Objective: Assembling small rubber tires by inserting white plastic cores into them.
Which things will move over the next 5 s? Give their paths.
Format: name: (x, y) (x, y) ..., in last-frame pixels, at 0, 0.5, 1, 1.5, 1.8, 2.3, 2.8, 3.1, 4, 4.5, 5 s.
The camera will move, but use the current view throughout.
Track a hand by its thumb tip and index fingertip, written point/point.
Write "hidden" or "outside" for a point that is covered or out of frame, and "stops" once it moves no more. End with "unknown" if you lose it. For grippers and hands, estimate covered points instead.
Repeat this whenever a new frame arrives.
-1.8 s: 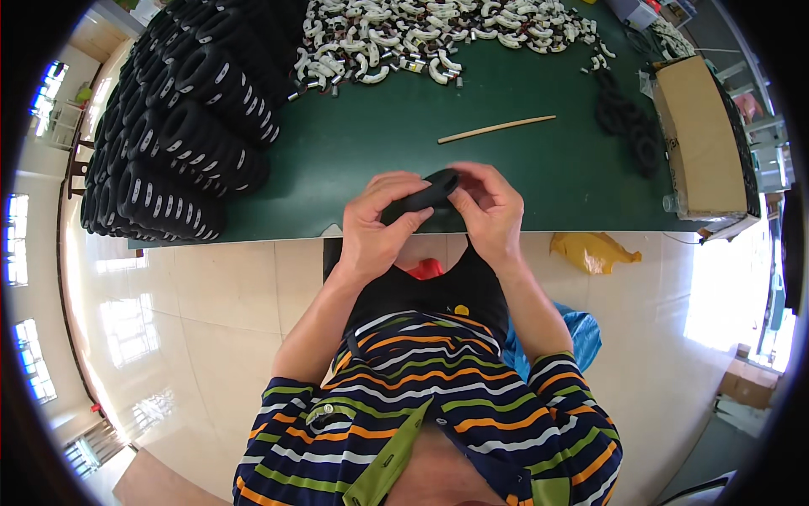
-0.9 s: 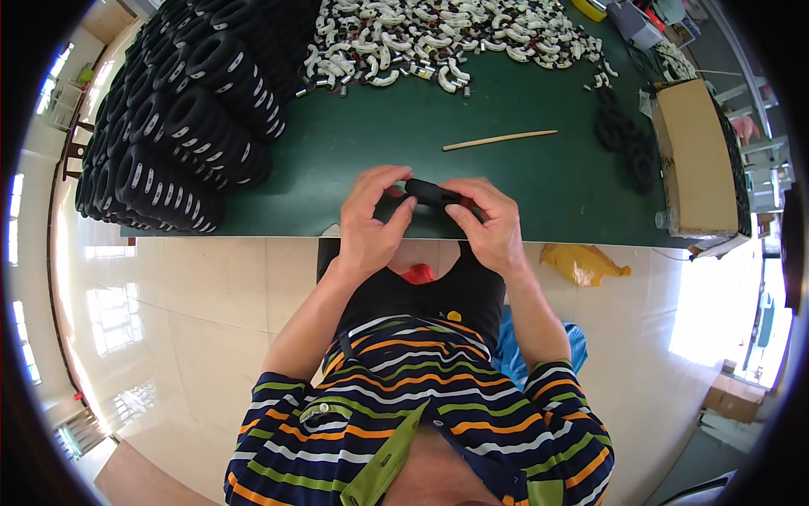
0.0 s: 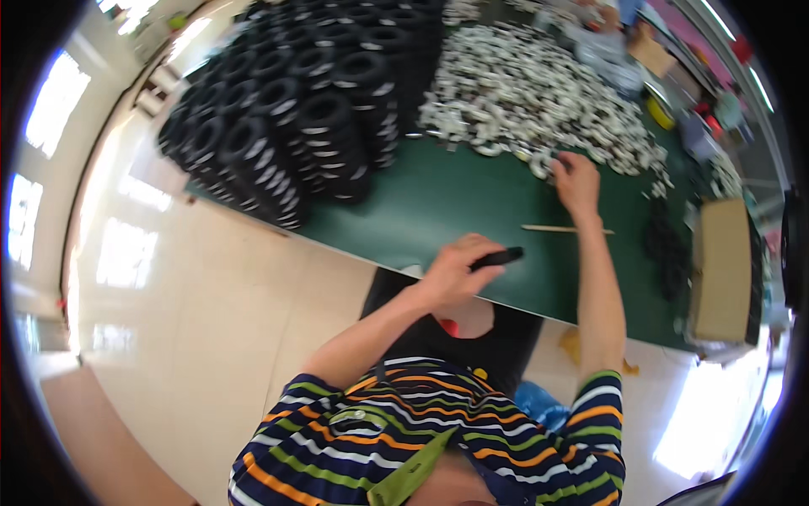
curved white plastic core with wires: hidden (552, 146) (544, 193) (542, 236) (544, 246) (575, 266) (576, 259) (516, 272) (518, 271) (517, 272) (511, 266)
right hand: (553, 162)/(558, 157) (550, 151)/(552, 154) (550, 195)/(538, 196) (547, 241)/(535, 240) (548, 251)/(536, 252) (586, 277)/(588, 269) (549, 271)/(551, 261) (523, 260)/(525, 249) (521, 257)/(520, 249) (519, 257)/(518, 252) (532, 245)/(530, 237)

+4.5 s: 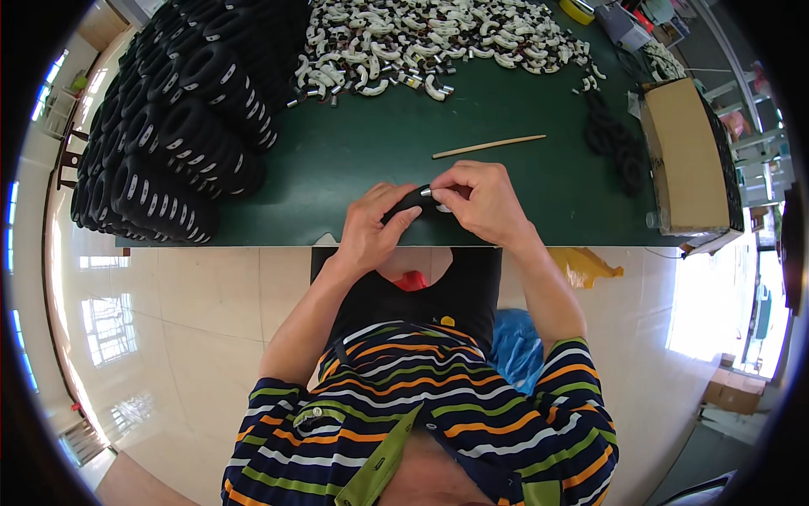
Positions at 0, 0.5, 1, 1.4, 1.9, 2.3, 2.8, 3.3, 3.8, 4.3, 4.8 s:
black rubber ring tire: (410, 202) (406, 199) (395, 237) (390, 297) (394, 336) (393, 352) (396, 354) (398, 360) (401, 359) (399, 356) (395, 349)
curved white plastic core with wires: (444, 207) (437, 203) (423, 237) (420, 290) (410, 332) (404, 337) (405, 341) (405, 345) (406, 346) (408, 346) (407, 337)
thin wooden stick: (489, 144) (489, 144) (488, 172) (455, 285) (456, 324) (455, 343) (458, 345) (460, 352) (459, 353) (457, 350) (456, 338)
left hand: (415, 211)/(414, 189) (411, 206)/(406, 193) (409, 244)/(404, 238) (401, 303)/(407, 287) (397, 345)/(400, 334) (393, 360)/(388, 352) (397, 366)/(390, 357) (396, 372)/(387, 362) (395, 369)/(388, 360) (395, 367)/(388, 359) (397, 360)/(391, 353)
right hand: (438, 191)/(436, 186) (453, 174)/(448, 165) (474, 174)/(472, 166) (446, 289)/(441, 279) (428, 336)/(427, 327) (423, 355)/(429, 351) (425, 359)/(429, 355) (426, 366)/(427, 361) (424, 367)/(426, 361) (420, 364)/(423, 358) (421, 353)/(424, 349)

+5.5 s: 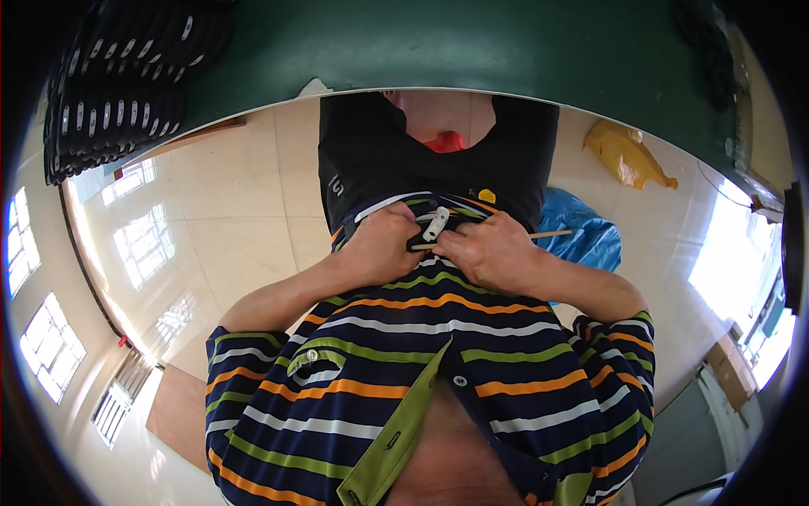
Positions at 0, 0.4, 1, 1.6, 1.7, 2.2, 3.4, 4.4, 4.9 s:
black rubber ring tire: (421, 239) (420, 219) (390, 14) (411, 33) (411, 34) (406, 44) (414, 61) (420, 196) (408, 207)
curved white plastic core with wires: (436, 224) (431, 198) outside (445, 20) (446, 21) (460, 43) (461, 68) (438, 177) (411, 180)
thin wooden stick: (492, 240) (504, 204) (592, 13) (593, 13) (593, 13) (593, 13) (593, 13) (589, 24) (497, 190)
left hand: (420, 253)/(415, 238) (418, 229)/(415, 219) (417, 25)/(387, 18) (408, 20)/outside (407, 23)/outside (406, 28)/(395, 8) (413, 26)/(416, 19) (422, 203)/(416, 183) (421, 220)/(427, 216)
right hand: (444, 251)/(454, 248) (465, 222)/(473, 213) (557, 9)/outside outside outside (471, 38)/(469, 26) (461, 53)/(453, 36) (562, 18)/(564, 7) (474, 194)/(470, 183)

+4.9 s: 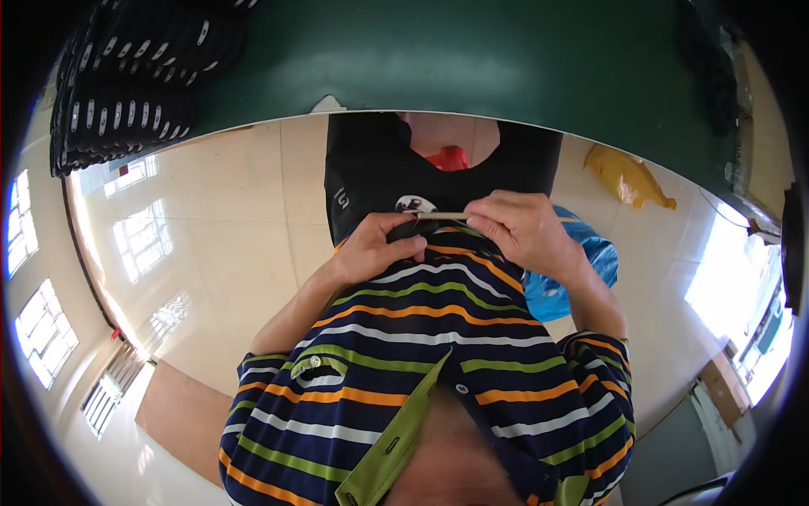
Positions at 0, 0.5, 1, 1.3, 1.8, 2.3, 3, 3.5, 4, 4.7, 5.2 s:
black rubber ring tire: (411, 229) (411, 241) (418, 249) (419, 251) (421, 254) (422, 253) (376, 193) (382, 47) (390, 62) (410, 82) (412, 87)
curved white plastic core with wires: (415, 202) (425, 215) (427, 224) (428, 227) (431, 233) (432, 236) (390, 159) (434, 33) (425, 33) (455, 76) (449, 83)
thin wooden stick: (497, 218) (494, 231) (494, 246) (493, 250) (494, 259) (493, 254) (529, 123) (572, 30) stops
left hand: (423, 242)/(428, 238) (426, 249)/(427, 246) (419, 260)/(413, 251) (419, 263)/(410, 254) (423, 266)/(412, 258) (422, 264)/(413, 258) (392, 202)/(390, 192) (414, 63)/(390, 50) (391, 44)/(371, 22) (413, 54)/(417, 45) (415, 57)/(420, 49)
right hand: (475, 220)/(472, 209) (464, 238)/(467, 229) (452, 257)/(468, 253) (450, 261)/(469, 260) (448, 266)/(461, 260) (444, 262)/(456, 257) (522, 131)/(517, 115) (527, 47)/(520, 27) (423, 40)/(437, 34) (459, 72)/(465, 72) (454, 91)/(461, 79)

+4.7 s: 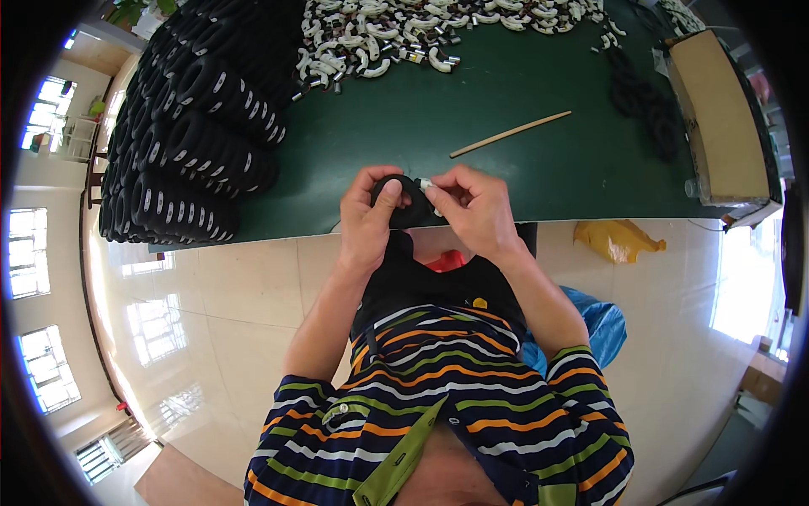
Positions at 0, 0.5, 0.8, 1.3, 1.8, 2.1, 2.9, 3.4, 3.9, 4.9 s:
black rubber ring tire: (398, 202) (400, 206) (403, 212) (412, 220) (430, 227) (435, 236) (433, 244) (435, 247) (437, 257) (432, 259)
curved white plastic core with wires: (430, 194) (424, 200) (427, 205) (427, 206) (438, 210) (437, 225) (435, 234) (439, 241) (437, 245) (433, 253)
left hand: (398, 182)/(401, 173) (399, 185)/(403, 176) (403, 195)/(400, 183) (419, 211)/(417, 201) (410, 200)/(428, 207) (420, 209)/(420, 222) (420, 206)/(427, 231) (425, 225)/(422, 233) (430, 235)/(427, 255) (415, 231)/(412, 248)
right hand: (432, 190)/(436, 189) (428, 206)/(433, 196) (426, 206)/(427, 202) (434, 214)/(433, 202) (441, 186)/(455, 206) (438, 203)/(446, 229) (436, 212)/(445, 233) (440, 215)/(442, 240) (439, 228)/(447, 249) (438, 232)/(444, 257)

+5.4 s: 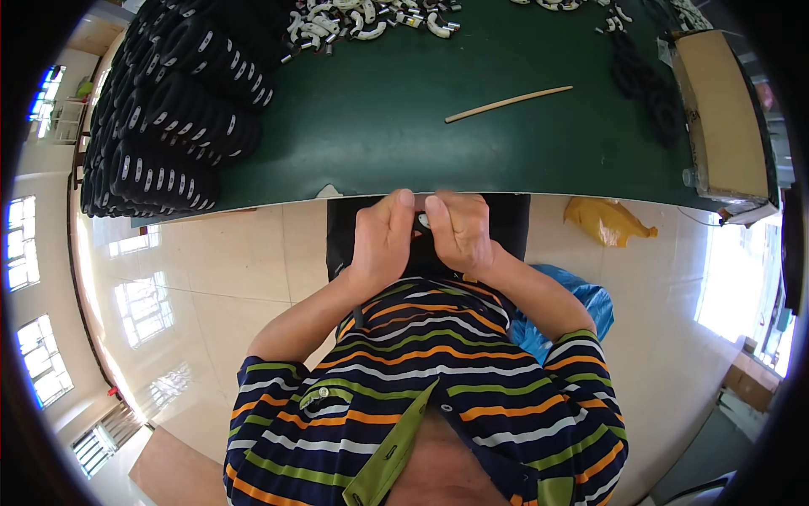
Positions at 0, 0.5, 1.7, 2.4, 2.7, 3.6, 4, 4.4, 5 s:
black rubber ring tire: (421, 228) (426, 215) (426, 292) (430, 294) (424, 296) (441, 300) stops
curved white plastic core with wires: (423, 220) (425, 201) (418, 287) (423, 286) (423, 291) (432, 296) (434, 298) stops
left hand: (409, 188)/(418, 216) (397, 194)/(416, 193) (424, 288)/(424, 284) (422, 289)/(423, 288) (433, 296)/(431, 295) (431, 300)/(428, 299) (433, 303)/(430, 300) (433, 303)/(432, 298) (436, 292)/(433, 301)
right hand: (429, 202)/(430, 220) (437, 218)/(437, 204) (424, 263)/(410, 273) (430, 267)/(424, 274) (421, 252)/(410, 282) (462, 256)/(441, 281) (461, 260)/(447, 281) (454, 266)/(447, 279) (448, 265)/(443, 272)

